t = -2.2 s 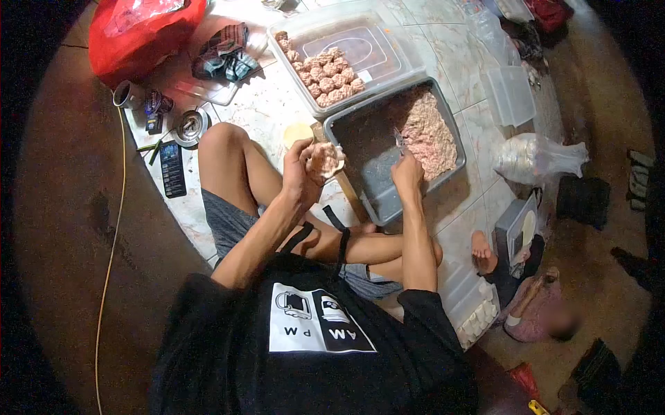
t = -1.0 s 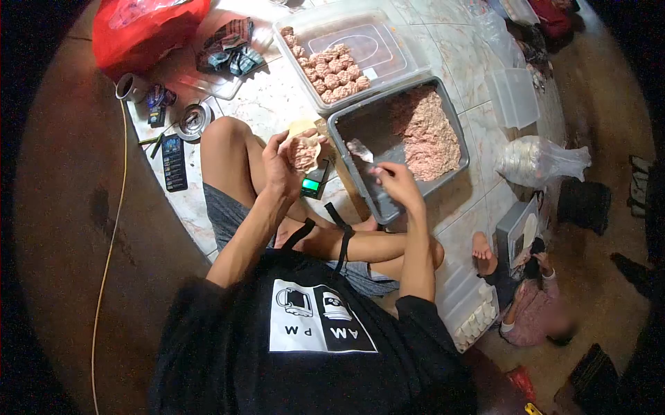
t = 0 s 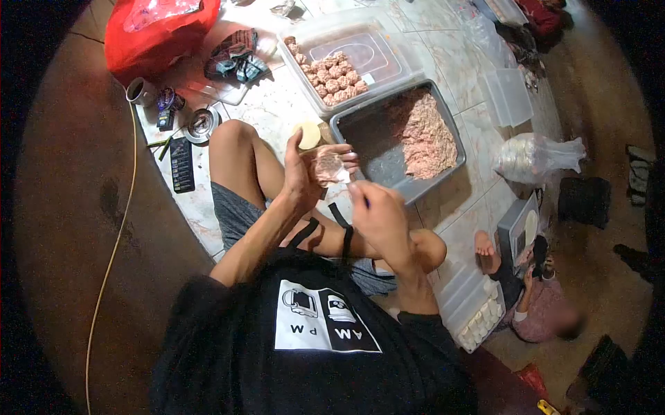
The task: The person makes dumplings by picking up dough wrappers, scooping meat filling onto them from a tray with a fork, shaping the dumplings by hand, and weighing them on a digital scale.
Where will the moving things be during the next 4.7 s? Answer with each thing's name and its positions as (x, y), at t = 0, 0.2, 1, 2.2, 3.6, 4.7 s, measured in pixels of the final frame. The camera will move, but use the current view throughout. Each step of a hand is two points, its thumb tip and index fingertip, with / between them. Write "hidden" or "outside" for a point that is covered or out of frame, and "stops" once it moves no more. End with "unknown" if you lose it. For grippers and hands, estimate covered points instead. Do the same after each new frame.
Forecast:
metal fork with blue handle: (347, 183) (390, 184) hidden (385, 196) (390, 201) (378, 199)
open-topped meat dumpling: (327, 168) (324, 165) (369, 187) (368, 179) (362, 167) (361, 171)
left hand: (296, 130)/(342, 146) (300, 129)/(344, 137) (377, 198)/(375, 179) (399, 194)/(379, 173) (356, 172)/(357, 161) (384, 149)/(375, 128)
right hand: (354, 184)/(357, 192) (379, 182)/(385, 185) (377, 200)/(372, 196) (393, 219)/(391, 214) (395, 214)/(399, 213) (393, 210)/(390, 211)

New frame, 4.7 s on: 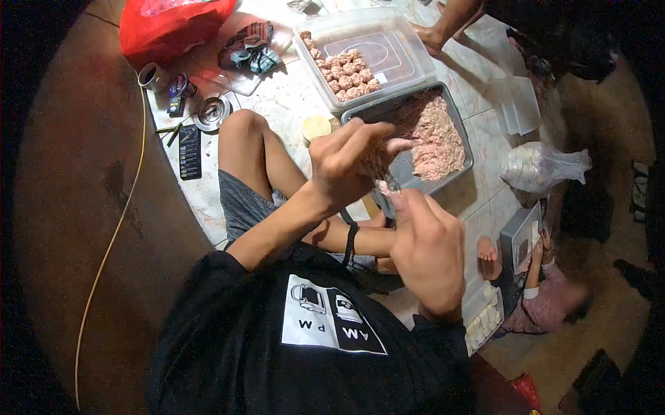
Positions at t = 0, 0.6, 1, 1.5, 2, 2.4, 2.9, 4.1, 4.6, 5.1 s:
metal fork with blue handle: (390, 191) (416, 150) (395, 156) (423, 143) (409, 151) (412, 143) hidden (370, 161) (382, 162) (368, 173)
open-topped meat dumpling: (374, 163) (321, 118) (306, 136) hidden hidden hidden (328, 164) stops
open-topped meat dumpling: hidden hidden hidden hidden hidden hidden hidden (347, 136) (342, 145) (336, 149)
left hand: (397, 143)/(390, 121) (346, 128)/(335, 112) (334, 136)/(318, 133) (333, 167)/(340, 156) (324, 171)/(334, 156) (322, 173)/(333, 154) (321, 135)/(320, 123) (355, 126)/(363, 128) (323, 116)/(355, 135) (309, 122)/(350, 136)
right hand: (404, 203)/(401, 204) (421, 153)/(418, 157) (396, 162)/(397, 161) (418, 152)/(421, 147) (411, 160)/(413, 153) (409, 151)/(411, 148) (413, 144)/(414, 141) (370, 164)/(368, 157) (384, 172)/(383, 165) (371, 177)/(370, 173)

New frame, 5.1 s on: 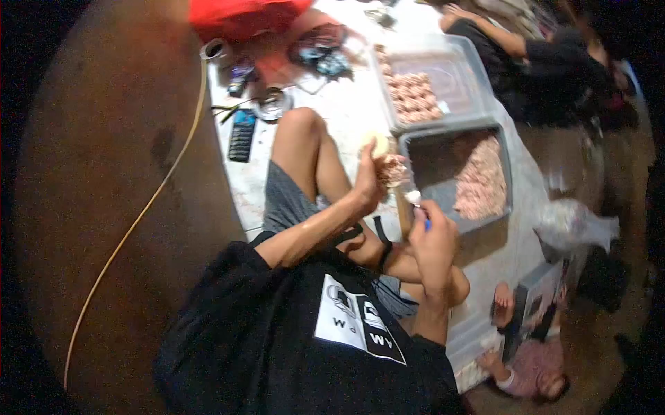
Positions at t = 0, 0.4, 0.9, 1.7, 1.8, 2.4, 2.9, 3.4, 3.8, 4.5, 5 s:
metal fork with blue handle: (417, 202) (465, 186) (458, 190) (441, 198) (412, 196) (410, 206) (472, 190) (458, 173) (430, 190) (416, 201) (433, 189)
open-topped meat dumpling: (391, 170) (375, 165) (370, 173) (391, 175) (405, 181) (387, 177) (367, 151) (352, 155) (366, 153) (385, 170) (412, 207)
left hand: (371, 137)/(406, 161) (361, 135)/(385, 153) (363, 147)/(385, 164) (376, 144)/(403, 164) (384, 146)/(415, 169) (364, 138)/(406, 163) (351, 125)/(382, 140) (345, 131)/(365, 145) (351, 129)/(381, 141) (362, 140)/(400, 155) (412, 172)/(426, 180)
right hand: (419, 207)/(418, 203) (462, 195)/(464, 192) (453, 175)/(456, 172) (442, 206)/(442, 196) (417, 203)/(418, 194) (421, 219)/(419, 206) (467, 194)/(469, 191) (458, 170)/(459, 171) (434, 193)/(433, 193) (423, 215)/(424, 206) (425, 198)/(428, 202)

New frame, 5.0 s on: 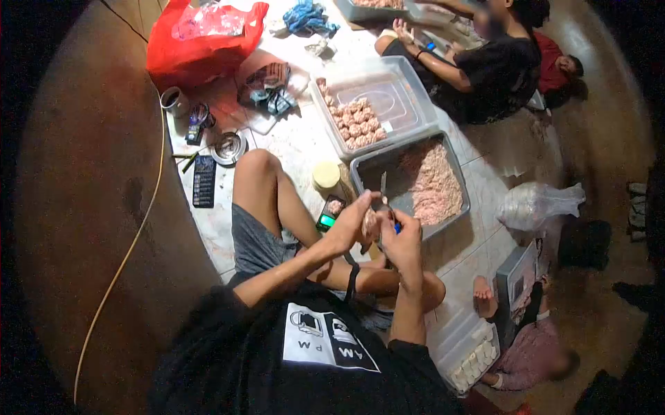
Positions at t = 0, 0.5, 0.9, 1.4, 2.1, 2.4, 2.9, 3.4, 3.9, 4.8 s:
metal fork with blue handle: (387, 203) (407, 168) (355, 184) (378, 215) (391, 239) (383, 246) (391, 244) (370, 249) (373, 243) (378, 231)
open-topped meat dumpling: (370, 224) (335, 190) (322, 176) (340, 186) (347, 216) (349, 205) (353, 216) (354, 215) (344, 213) (339, 213)
left hand: (364, 192)/(379, 197) (344, 196)/(343, 187) (334, 183)/(330, 170) (357, 199)/(352, 180) (367, 232)/(361, 218) (374, 231)/(362, 210) (372, 232)/(355, 223) (380, 238)/(366, 219) (354, 216)/(336, 214) (354, 213)/(342, 212)
right hand: (380, 213)/(384, 216) (386, 170)/(389, 171) (342, 188)/(344, 178) (385, 230)/(383, 214) (400, 251)/(399, 240) (391, 260)/(389, 246) (395, 255)/(395, 245) (369, 259)/(370, 254) (373, 238)/(375, 238) (390, 241)/(390, 239)

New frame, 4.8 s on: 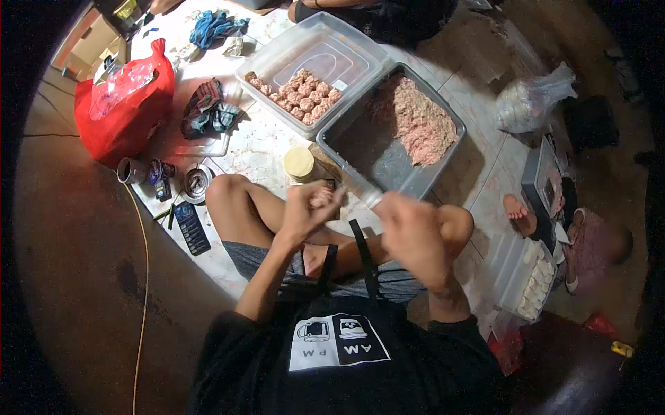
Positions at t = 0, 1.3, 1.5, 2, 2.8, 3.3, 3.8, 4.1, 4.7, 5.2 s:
metal fork with blue handle: (373, 198) (386, 206) (418, 215) (396, 175) (385, 166) stops
open-topped meat dumpling: hidden (325, 189) (325, 189) (325, 189) (287, 115) (267, 75) (275, 82) stops
open-topped meat dumpling: (322, 198) (339, 206) (336, 198) (288, 180) (270, 192) (291, 195) (280, 182) (327, 189) stops
left hand: (338, 191)/(325, 195) (359, 214)/(347, 212) (361, 210)/(348, 205) (309, 179)/(299, 178) (288, 183)/(276, 186) (291, 180)/(279, 182) (291, 174)/(277, 165) (314, 184)/(294, 157) (257, 176)/(270, 179) (293, 182)/(296, 186)
right hand: (387, 205)/(387, 203) (409, 217)/(405, 205) (427, 213)/(422, 201) (400, 177)/(397, 171) (316, 197)/(317, 189) (250, 64)/(271, 69) (261, 74)/(259, 63) (320, 204)/(299, 170) (342, 208)/(340, 188) (356, 209)/(354, 194)

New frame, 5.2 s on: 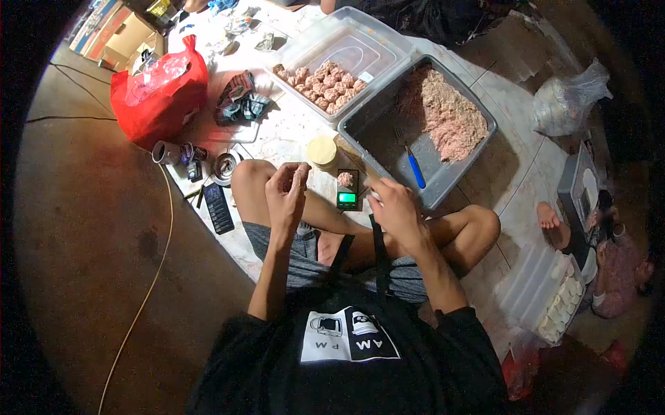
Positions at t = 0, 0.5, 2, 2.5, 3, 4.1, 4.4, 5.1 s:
metal fork with blue handle: (410, 159) (410, 159) (410, 136) (403, 184) (395, 182) (398, 151) (398, 151) hidden
open-topped meat dumpling: (345, 179) (338, 178) (321, 171) (358, 178) (323, 170) (291, 79) (280, 63) (281, 61)
left hand: (304, 166)/(309, 170) (324, 193)/(311, 159) (352, 179)/(337, 172) (373, 190)/(367, 180) (339, 165)/(330, 158) (253, 151)/(277, 139) (249, 152)/(269, 145) (323, 141)/(316, 135)
right hand: (371, 198)/(369, 183) (348, 187)/(344, 184) (410, 139)/(414, 141) (410, 186)/(419, 192) (406, 179)/(408, 183) (302, 86)/(302, 72) (278, 59)/(291, 58) (315, 52)/(315, 45)

